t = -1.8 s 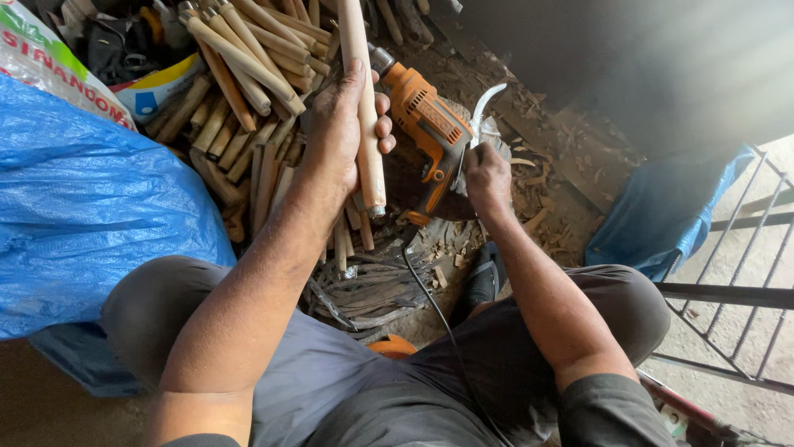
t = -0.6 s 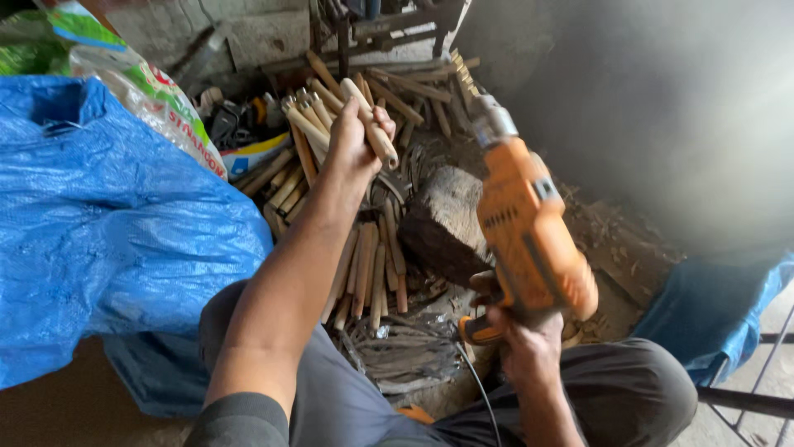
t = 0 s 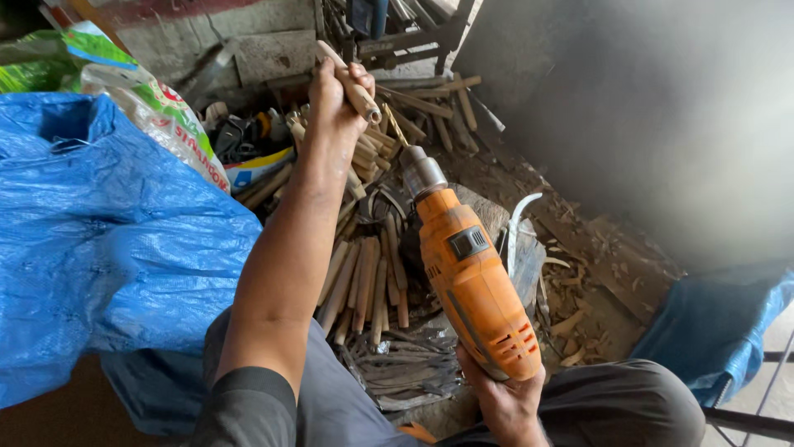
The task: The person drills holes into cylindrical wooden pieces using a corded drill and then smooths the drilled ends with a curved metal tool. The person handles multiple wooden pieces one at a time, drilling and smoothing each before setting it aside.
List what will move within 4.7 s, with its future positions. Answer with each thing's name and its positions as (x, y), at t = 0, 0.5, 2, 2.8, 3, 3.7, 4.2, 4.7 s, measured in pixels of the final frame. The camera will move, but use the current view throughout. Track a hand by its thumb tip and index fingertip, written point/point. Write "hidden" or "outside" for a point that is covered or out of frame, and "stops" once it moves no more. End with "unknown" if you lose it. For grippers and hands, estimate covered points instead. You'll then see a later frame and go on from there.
orange corded drill: (469, 271) (449, 280) (422, 294) (423, 297) (425, 302) (425, 292) (428, 307) (423, 294)
pale wooden handle with metal ferrule: (349, 83) (361, 96) (363, 114) (368, 121) (367, 121) (368, 120) (367, 115) (369, 122)
left hand: (324, 53)/(346, 55) (330, 49)/(359, 63) (340, 72)/(362, 88) (350, 67)/(369, 84) (348, 66)/(367, 84) (350, 65)/(371, 84) (342, 67)/(367, 86) (351, 73)/(373, 90)
right hand: (462, 353)/(471, 331) (448, 357)/(462, 329) (431, 359)/(459, 319) (432, 362)/(459, 321) (431, 366)/(460, 325) (439, 364)/(462, 321) (438, 377)/(464, 337) (441, 368)/(461, 323)

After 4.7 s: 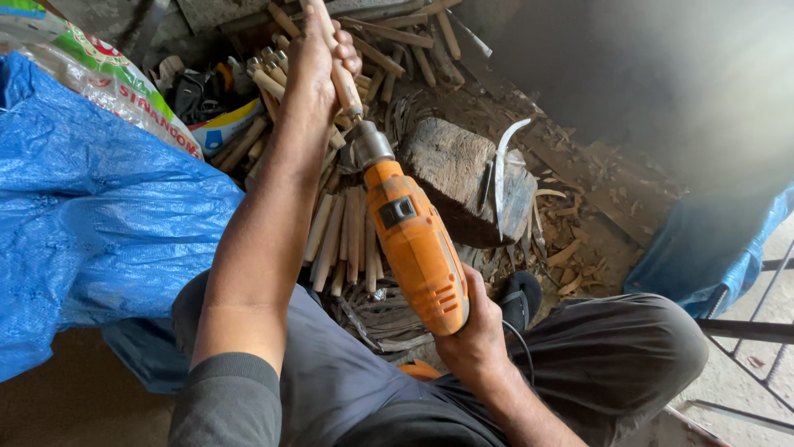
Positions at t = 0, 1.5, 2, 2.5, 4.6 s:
orange corded drill: (409, 238) (423, 247) (420, 246) (429, 272) (484, 225)
pale wooden handle with metal ferrule: (336, 57) (367, 75) (367, 77) hidden hidden
left hand: outside/(336, 18) (353, 21)/(361, 36) (352, 21)/(362, 37) unknown
right hand: (435, 309)/(451, 264) (432, 321)/(461, 278) (431, 318)/(457, 277) (432, 346)/(465, 299) (456, 305)/(464, 283)

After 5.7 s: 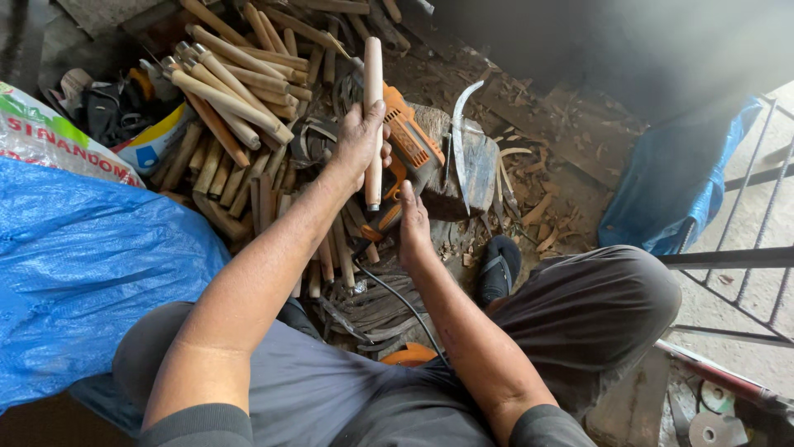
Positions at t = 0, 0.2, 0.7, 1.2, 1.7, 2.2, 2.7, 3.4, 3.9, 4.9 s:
pale wooden handle with metal ferrule: (373, 124) (373, 126) (372, 111) (345, 123) (356, 142) (366, 143) (385, 129) (382, 131) (385, 134) (404, 180)
curved metal sickle blade: (457, 132) (457, 132) (461, 128) (483, 68) (588, 215) (525, 212) (526, 116) (522, 75) (532, 24) outside
crumpled paper scrap: (471, 128) (471, 128) (471, 128) (487, 82) (601, 210) (519, 197) (504, 139) (497, 122) (503, 82) outside
left hand: (381, 102)/(383, 113) (381, 105)/(383, 117) (364, 78)/(380, 88) (324, 95)/(340, 100) (335, 114)/(347, 123) (341, 122)/(354, 133) (362, 113)/(385, 141) (400, 140)/(388, 109) (390, 151)/(377, 124) (421, 183)/(417, 153)
right hand: (408, 185)/(399, 185) (431, 188)/(427, 191) (459, 163)/(479, 151) (474, 132)/(479, 123) (493, 175)/(506, 160) (434, 172)/(443, 162) (416, 104)/(423, 99) (406, 77)/(408, 68) (431, 61)/(446, 54) (464, 9)/outside

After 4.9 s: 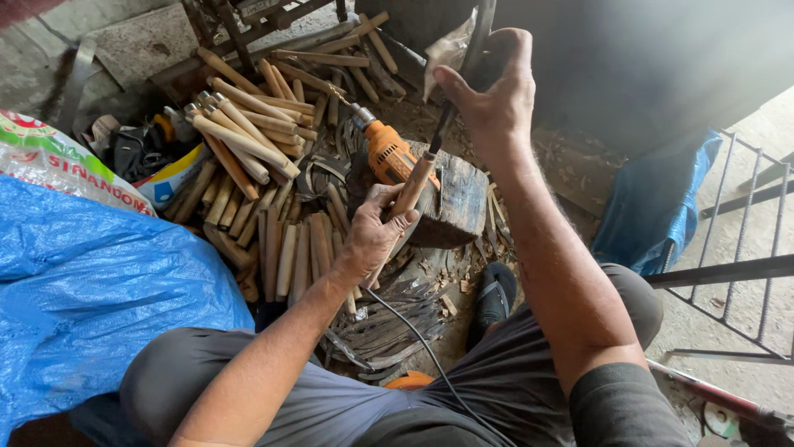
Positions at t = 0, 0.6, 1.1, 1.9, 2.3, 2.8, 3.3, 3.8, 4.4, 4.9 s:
pale wooden handle with metal ferrule: (399, 214) (405, 220) (389, 220) (367, 157) (372, 149) (363, 147) (366, 194) (362, 199) (366, 188) (368, 172)
curved metal sickle blade: (478, 37) (446, 37) (455, 26) (487, 23) (491, 59) (418, 1) (398, 23) (383, 18) (342, 16) (352, 4)
crumpled paper scrap: (449, 52) (451, 11) (436, 34) (444, 28) (444, 32) outside (410, 5) (437, 55) hidden hidden
left hand: (416, 216)/(411, 189) (407, 197)/(417, 170) (404, 186)/(412, 196) (393, 148)/(387, 130) (389, 131)/(384, 117) (383, 140)/(365, 109) (383, 168)/(380, 139) (372, 162)/(371, 138) (351, 144)/(359, 118) (364, 153)/(370, 127)
right hand: (449, 69)/(491, 44) (460, 64)/(430, 59) (464, 20)/(438, 48) (431, 40)/(444, 71) (382, 53)/(400, 85) (401, 21)/(411, 32) outside (468, 45)/(473, 43) (353, 236)/(355, 225) (352, 222)/(358, 217)

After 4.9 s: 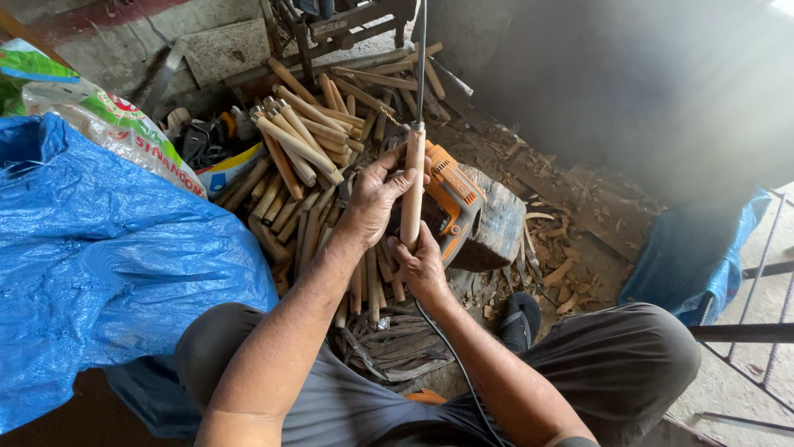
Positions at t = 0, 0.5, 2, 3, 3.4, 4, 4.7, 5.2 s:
pale wooden handle with metal ferrule: (413, 189) (418, 189) (429, 173) (546, 275) (554, 277) (550, 261) stops
curved metal sickle blade: (423, 37) (433, 42) (489, 85) (613, 207) (586, 238) (588, 205) stops
tan wooden handle with metal ferrule: hidden hidden hidden (365, 271) (365, 271) (356, 261) (368, 182) (377, 171)
left hand: (415, 170)/(422, 148) (421, 175)/(425, 145) (439, 190)/(431, 157) (406, 179)/(405, 163) (398, 178)/(396, 164) (357, 245)/(345, 244) (367, 199)/(355, 182) (368, 152)/(376, 161)
right hand: (389, 234)/(396, 230) (394, 238)/(401, 229) (443, 154)/(444, 146) (549, 254)/(564, 264) (547, 255)/(550, 277) (423, 198)/(424, 187) (398, 182)/(413, 149) (409, 208)/(415, 202)

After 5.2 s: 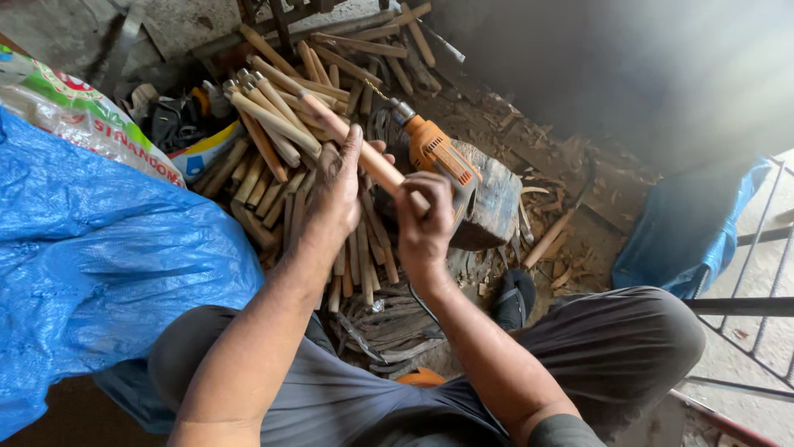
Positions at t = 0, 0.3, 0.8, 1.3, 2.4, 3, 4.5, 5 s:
orange corded drill: (440, 158) (440, 158) (440, 158) (440, 158) (440, 158) (442, 160) (434, 260) (430, 270)
tan wooden handle with metal ferrule: (362, 151) (345, 136) (346, 118) (378, 114) (349, 112) (344, 112) (294, 88) (304, 84)
left hand: (352, 128)/(362, 137) (331, 111)/(353, 113) (341, 103)/(357, 91) (393, 136)/(383, 95) (347, 95)/(359, 97) (343, 97)/(357, 95) (271, 66)/(296, 70) (270, 41)/(302, 52)
right hand: (398, 189)/(405, 182) (461, 196)/(481, 194) (458, 195)/(455, 198) (462, 121)/(459, 90) (416, 180)/(440, 146) (460, 187)/(445, 194) (437, 331)/(442, 310) (440, 336)/(454, 299)

